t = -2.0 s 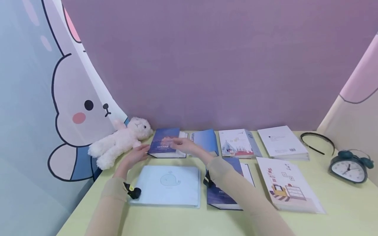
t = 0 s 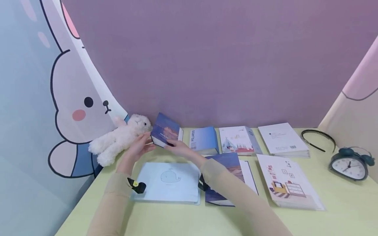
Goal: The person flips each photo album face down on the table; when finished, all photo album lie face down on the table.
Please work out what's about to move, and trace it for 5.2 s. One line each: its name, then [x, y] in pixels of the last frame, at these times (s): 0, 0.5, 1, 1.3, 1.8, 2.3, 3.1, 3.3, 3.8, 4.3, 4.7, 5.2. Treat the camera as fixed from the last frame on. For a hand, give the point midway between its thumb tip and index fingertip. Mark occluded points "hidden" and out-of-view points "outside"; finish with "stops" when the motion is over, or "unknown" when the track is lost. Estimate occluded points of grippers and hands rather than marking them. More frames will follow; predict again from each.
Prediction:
small purple photo album: [167, 132] [167, 131] [169, 131] [171, 131] [175, 132] [172, 138] [170, 141] [169, 141] stops
left hand: [149, 133] [152, 129] [157, 130] [163, 130] [168, 132] [164, 145] [154, 151] [153, 151] [149, 151] [148, 152] [149, 149] [153, 139]
right hand: [164, 143] [161, 135] [166, 131] [171, 130] [178, 130] [181, 142] [178, 144] [178, 146] [178, 154] [175, 153] [175, 151] [185, 140]

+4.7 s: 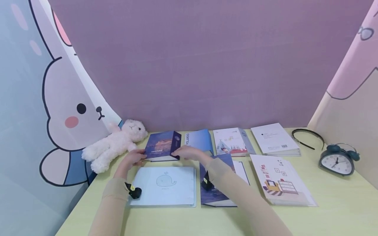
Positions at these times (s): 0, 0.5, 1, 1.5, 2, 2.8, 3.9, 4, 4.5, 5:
left hand: [144, 153] [148, 143] [165, 138] [189, 141] [216, 142] [247, 149] [254, 167] [255, 169] [257, 176] [258, 169]
right hand: [170, 154] [180, 143] [197, 139] [222, 145] [246, 158] [261, 172] [272, 186] stops

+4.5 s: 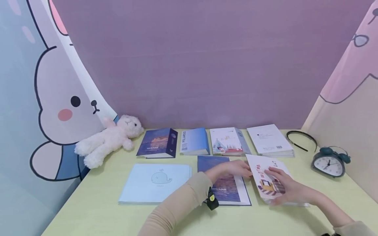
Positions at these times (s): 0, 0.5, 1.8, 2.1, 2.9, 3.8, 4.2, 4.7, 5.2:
cream photo album with furniture illustration: [275, 180] [275, 178] [271, 171] [271, 171] [272, 169] [278, 166] [279, 168] [282, 169] [285, 170]
left hand: [252, 176] [253, 169] [260, 159] [260, 157] [257, 156] [266, 159] [267, 161] [272, 165] [271, 172]
right hand: [268, 186] [267, 184] [269, 167] [268, 164] [272, 157] [282, 150] [279, 153] [283, 154] [294, 157]

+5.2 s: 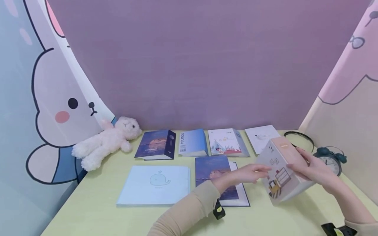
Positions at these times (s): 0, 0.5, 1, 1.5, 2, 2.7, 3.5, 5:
cream photo album with furniture illustration: [283, 170] [279, 176] [278, 179] stops
left hand: [269, 172] [263, 177] [264, 181] [263, 179] [264, 179] [263, 180] [251, 167] [200, 173]
right hand: [292, 157] [293, 166] [292, 171] [289, 174] [284, 172] [282, 170] [269, 159] [226, 178]

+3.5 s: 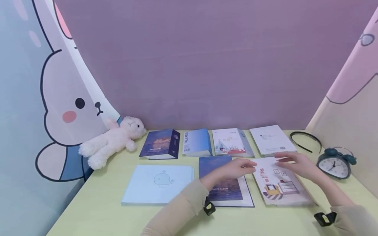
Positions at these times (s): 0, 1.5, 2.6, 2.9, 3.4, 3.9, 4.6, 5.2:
large purple photo album: [224, 182] [223, 181] [223, 178] [221, 178] [219, 175] [215, 172] [220, 169] [225, 169]
left hand: [256, 168] [203, 173] [203, 165] [201, 165] [201, 159] [204, 154] [212, 155] [215, 158]
right hand: [274, 160] [229, 178] [227, 175] [222, 177] [218, 170] [214, 162] [219, 152] [227, 152]

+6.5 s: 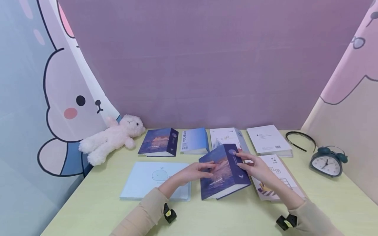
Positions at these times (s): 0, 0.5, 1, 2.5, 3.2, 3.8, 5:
left hand: [214, 170] [213, 174] [213, 175] [212, 176] [184, 162] [157, 163] [133, 171]
right hand: [236, 158] [234, 167] [233, 171] [233, 176] [209, 166] [187, 171] [180, 190]

